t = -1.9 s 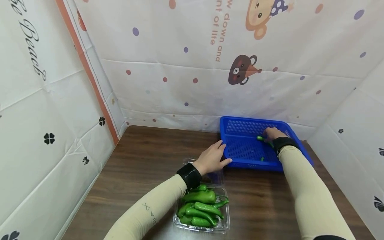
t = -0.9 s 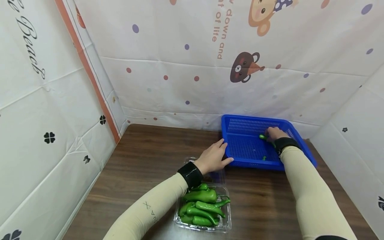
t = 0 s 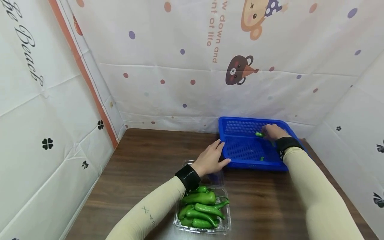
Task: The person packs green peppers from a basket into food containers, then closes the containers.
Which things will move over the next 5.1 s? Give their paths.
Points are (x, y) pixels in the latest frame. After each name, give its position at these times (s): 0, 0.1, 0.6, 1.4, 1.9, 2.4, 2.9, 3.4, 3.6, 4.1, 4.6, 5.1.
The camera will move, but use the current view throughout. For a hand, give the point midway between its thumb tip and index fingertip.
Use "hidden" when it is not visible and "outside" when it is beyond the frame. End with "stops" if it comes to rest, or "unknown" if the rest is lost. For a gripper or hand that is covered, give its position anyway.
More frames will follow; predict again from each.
green pepper: (262, 135) (261, 134) (257, 132) (245, 135) (241, 139) (235, 147) (230, 155) (222, 166) (217, 171) (206, 185) (198, 194) (187, 201)
left hand: (229, 152) (229, 152) (231, 152) (231, 152) (231, 154) (228, 160) (222, 168) (210, 175) (206, 177) (199, 179) (197, 180) (193, 188)
right hand: (266, 136) (265, 136) (260, 134) (247, 138) (244, 144) (238, 152) (231, 160) (223, 172) (218, 177) (208, 191) (199, 202) (191, 209)

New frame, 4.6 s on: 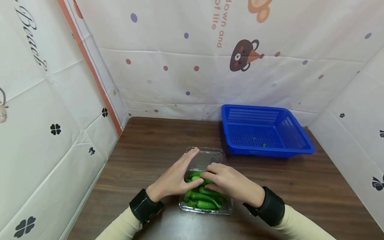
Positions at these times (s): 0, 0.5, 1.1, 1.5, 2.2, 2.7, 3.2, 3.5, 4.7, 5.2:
green pepper: (202, 179) (192, 186) (193, 190) (193, 189) (198, 190) stops
left hand: (202, 166) (198, 173) (193, 189) (193, 190) (197, 181) (211, 158) (225, 146) (231, 143) (235, 139) (235, 139)
right hand: (204, 187) (196, 193) (194, 193) (195, 193) (200, 184) (220, 151) (238, 134) (243, 130) (252, 139) (256, 145)

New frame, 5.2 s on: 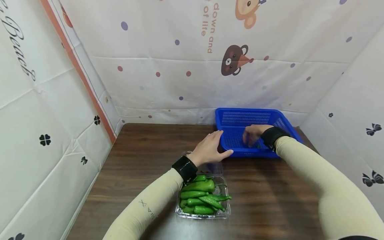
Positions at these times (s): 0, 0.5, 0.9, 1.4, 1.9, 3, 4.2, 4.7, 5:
green pepper: hidden hidden hidden hidden hidden (258, 148) (249, 143) (248, 140) (246, 140)
left hand: (229, 142) (230, 142) (230, 142) (228, 143) (228, 144) (229, 144) (226, 145) (224, 146) (223, 147)

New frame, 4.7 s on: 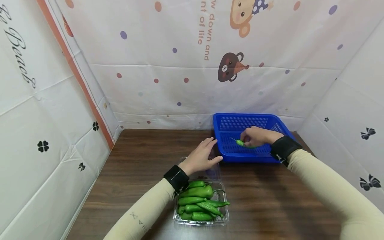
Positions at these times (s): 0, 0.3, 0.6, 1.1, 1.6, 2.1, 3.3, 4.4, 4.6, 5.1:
green pepper: (244, 144) (242, 144) (240, 146) (233, 152) (224, 160) (215, 167) (200, 202) (202, 213) (203, 212) (209, 214)
left hand: (221, 150) (220, 151) (217, 153) (213, 156) (203, 161) (196, 167) (187, 180) (179, 185) (178, 186) (176, 175)
right hand: (244, 146) (243, 146) (241, 149) (234, 155) (225, 163) (216, 171) (201, 207) (201, 217) (202, 216) (219, 185)

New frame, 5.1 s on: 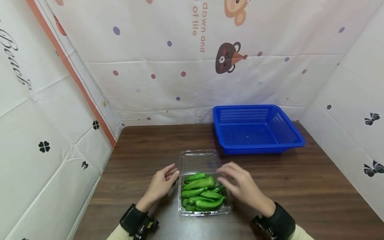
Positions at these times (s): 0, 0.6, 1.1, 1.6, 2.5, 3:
left hand: (177, 170) (181, 169) (179, 174) (178, 177) (180, 191) (182, 197)
right hand: (219, 178) (224, 166) (221, 169) (223, 173) (229, 186) (228, 194)

